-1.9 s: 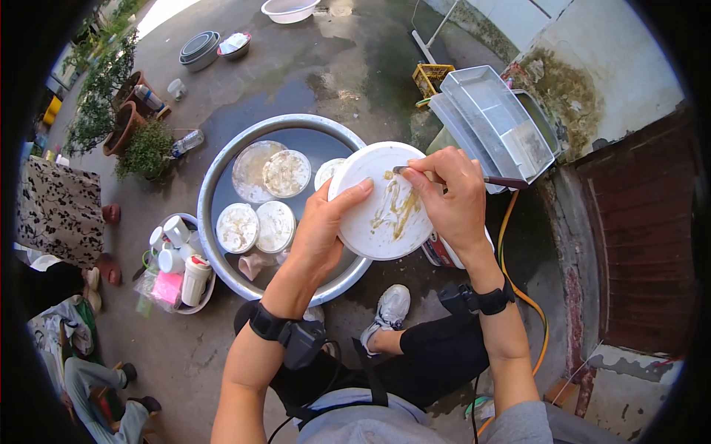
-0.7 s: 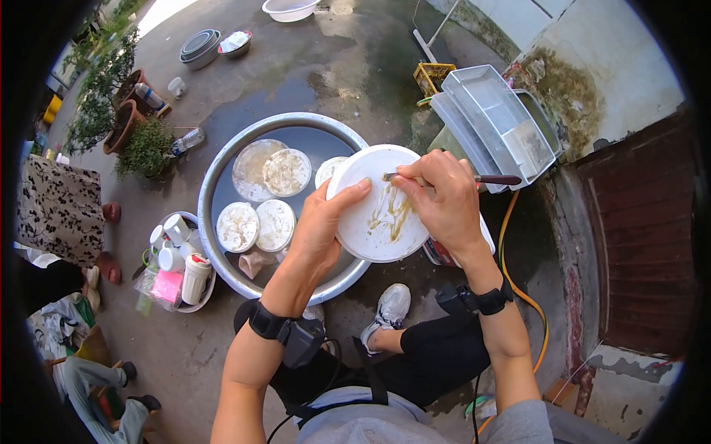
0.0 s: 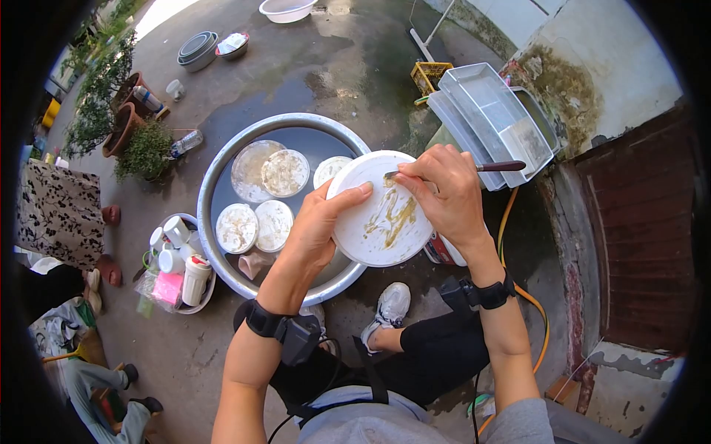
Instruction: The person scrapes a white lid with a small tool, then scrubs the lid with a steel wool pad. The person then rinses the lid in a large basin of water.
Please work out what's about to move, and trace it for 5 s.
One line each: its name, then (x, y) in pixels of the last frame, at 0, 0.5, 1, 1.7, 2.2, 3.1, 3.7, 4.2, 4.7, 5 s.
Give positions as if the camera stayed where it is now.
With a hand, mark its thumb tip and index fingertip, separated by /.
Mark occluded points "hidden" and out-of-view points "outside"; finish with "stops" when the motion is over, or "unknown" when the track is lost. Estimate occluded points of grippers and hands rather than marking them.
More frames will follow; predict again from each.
round white lid with brown residue: (381, 209) (381, 210) (367, 191) (365, 190) (366, 192) (364, 194) (363, 195) (362, 195) stops
small metal scraper with dark handle: (455, 171) (455, 169) (458, 175) (456, 179) (460, 179) (452, 178) (441, 180) (432, 185) (432, 183) (424, 187)
left hand: (370, 187)/(371, 177) (369, 187)/(369, 178) (351, 171)/(351, 162) (349, 172)/(347, 164) (350, 170)/(349, 163) (347, 172)/(347, 163) (347, 174)/(347, 164) (345, 173)/(344, 163) stops
right hand: (400, 180)/(409, 175) (399, 181)/(410, 175) (399, 181)/(408, 177) (392, 186)/(403, 182) (394, 180)/(405, 175) (387, 182)/(397, 176) (381, 183)/(392, 178) (371, 192)/(379, 188) (370, 188)/(379, 183) (365, 196)/(374, 190)

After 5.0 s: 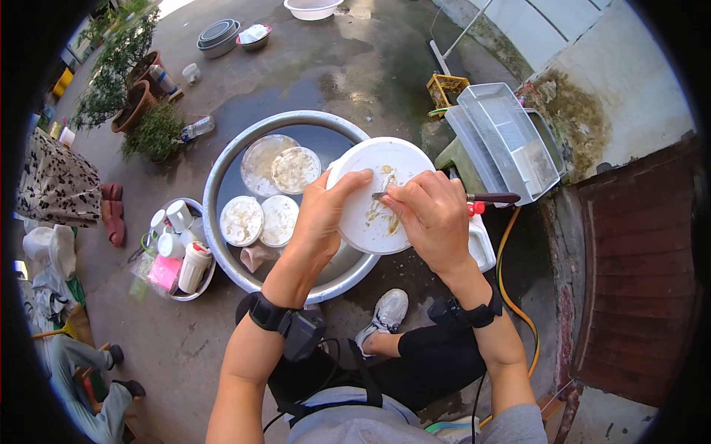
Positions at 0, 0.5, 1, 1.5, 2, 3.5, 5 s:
round white lid with brown residue: (381, 195) (379, 205) (372, 221) (371, 227) (372, 209) (368, 186) (368, 182)
small metal scraper with dark handle: (447, 196) (460, 186) (458, 180) (442, 185) (452, 189) (442, 195) (434, 199)
left hand: (369, 173)/(366, 166) (373, 182)/(372, 173) (374, 201)/(372, 192) (375, 207)/(374, 199) (367, 185)/(367, 178) (351, 165)/(353, 158) (346, 161)/(348, 158)
right hand: (389, 199)/(399, 195) (398, 194)/(408, 191) (399, 209)/(407, 207) (386, 223)/(396, 221) (389, 206)/(399, 201) (383, 197)/(391, 192) (374, 199)/(382, 193)

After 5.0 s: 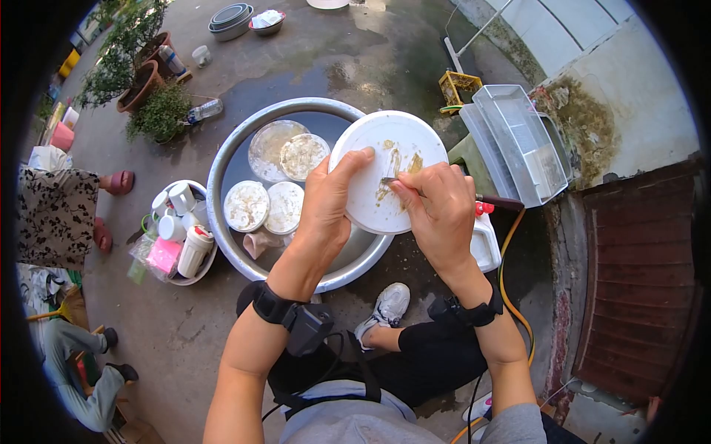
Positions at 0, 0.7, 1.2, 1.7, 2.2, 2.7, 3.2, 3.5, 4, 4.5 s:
round white lid with brown residue: (388, 172) (387, 171) (389, 151) (396, 155) (396, 159) (397, 160) (392, 157) (390, 150) (390, 150) (400, 165)
small metal scraper with dark handle: (454, 193) (453, 194) (460, 191) (468, 191) (465, 188) (476, 186) (471, 188) (471, 191) (468, 193) (476, 186)
left hand: (369, 148)/(367, 145) (365, 146)/(365, 143) (360, 134)/(368, 136) (387, 155)/(380, 142) (387, 157)/(382, 143) (393, 163)/(387, 147) (387, 160)/(383, 147) (383, 154)/(376, 140) (381, 157)/(379, 145) (395, 166)/(390, 153)
right hand: (394, 189)/(403, 184) (389, 195)/(401, 187) (416, 174)/(428, 167) (412, 179)/(421, 173) (410, 187)/(421, 181) (415, 183)/(426, 178) (408, 195)/(418, 187) (414, 181)/(424, 176) (413, 178)/(424, 174) (418, 182)/(431, 176)

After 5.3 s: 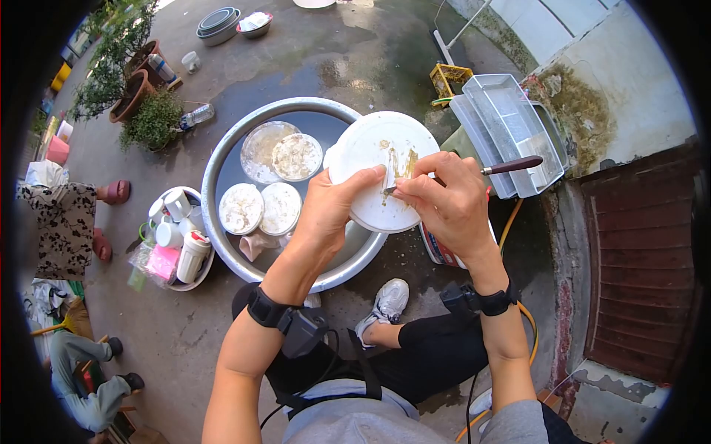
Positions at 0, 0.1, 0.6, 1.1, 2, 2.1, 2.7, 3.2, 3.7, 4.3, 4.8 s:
round white lid with brown residue: (384, 172) (385, 175) (386, 168) (384, 158) (381, 154) (382, 153) (390, 178) (385, 181) (377, 205) stops
small metal scraper with dark handle: (463, 175) (465, 173) (469, 177) (459, 185) (460, 191) (458, 190) (468, 176) (459, 180) (461, 174) (451, 179) (453, 177)
left hand: (380, 170)/(375, 154) (384, 174)/(379, 157) (384, 166)/(377, 150) (379, 161)/(370, 143) (376, 159)/(368, 143) (378, 158)/(371, 143) (376, 160)/(377, 152) (373, 150)/(375, 149) (380, 169)/(378, 164) (374, 164)/(375, 162) (375, 165)/(376, 163)
right hand: (402, 193)/(409, 189) (405, 191)/(411, 187) (413, 181)/(424, 174) (408, 176)/(419, 171) (401, 179)/(412, 175) (401, 176)/(411, 172) (412, 173)/(421, 166) (408, 180)/(415, 172) (402, 199)/(405, 197) (393, 201)/(399, 199) (391, 199)/(399, 196)

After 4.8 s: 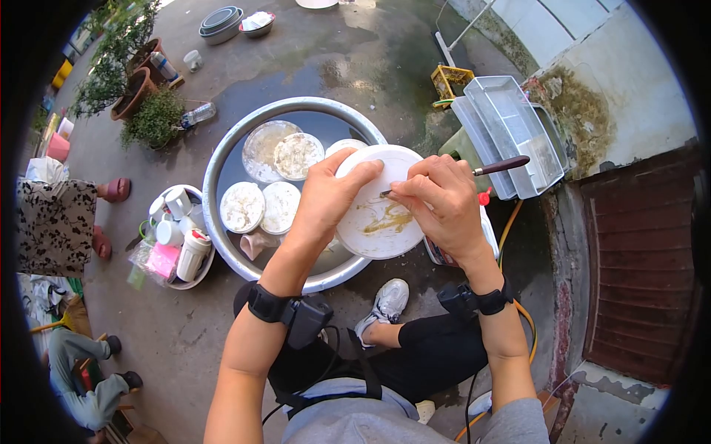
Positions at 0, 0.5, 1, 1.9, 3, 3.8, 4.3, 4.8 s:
round white lid with brown residue: (381, 202) (372, 187) (397, 190) (468, 164) (405, 170) (390, 158) (397, 173) (397, 176)
small metal scraper with dark handle: (455, 176) (455, 186) (466, 191) (487, 215) (450, 202) (459, 181) (472, 182) (473, 181)
left hand: (378, 164)/(379, 163) (363, 156)/(359, 148) (406, 171)/(396, 165) (407, 189)/(401, 182) (391, 162)/(383, 133) (374, 153)/(370, 143) (376, 160)/(377, 152) (381, 165)/(381, 153)
right hand: (394, 197)/(402, 195) (419, 169)/(421, 167) (423, 178)/(425, 173) (483, 159)/(484, 177) (427, 167)/(424, 169) (428, 146)/(435, 144) (434, 154)/(442, 152) (431, 157)/(438, 156)

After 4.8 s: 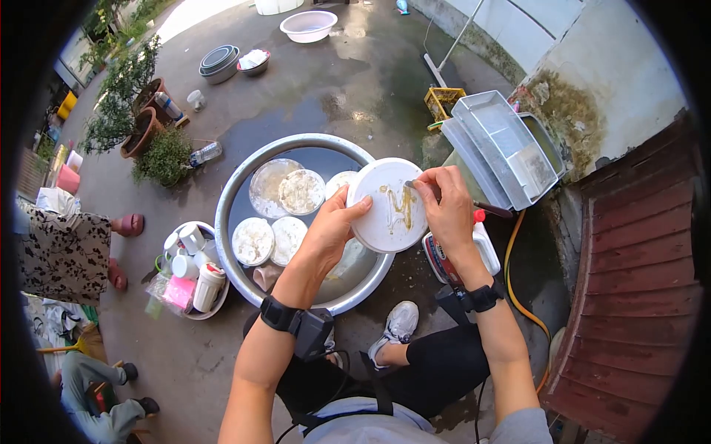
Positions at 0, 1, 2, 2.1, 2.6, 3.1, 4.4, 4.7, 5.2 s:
round white lid with brown residue: (388, 205) (394, 213) (397, 220) (395, 220) (390, 207) (378, 210) (370, 218) stops
small metal scraper with dark handle: (459, 201) hidden (446, 197) (442, 197) (455, 198) (452, 198) (438, 203) (442, 204) (435, 204)
left hand: (372, 197)/(372, 185) (383, 202)/(383, 192) (388, 218)/(388, 185) (388, 217)/(386, 184) (377, 190)/(375, 180) (364, 178)/(363, 182) (353, 177)/(356, 181) (360, 181)/(360, 183) (358, 181)/(358, 184)

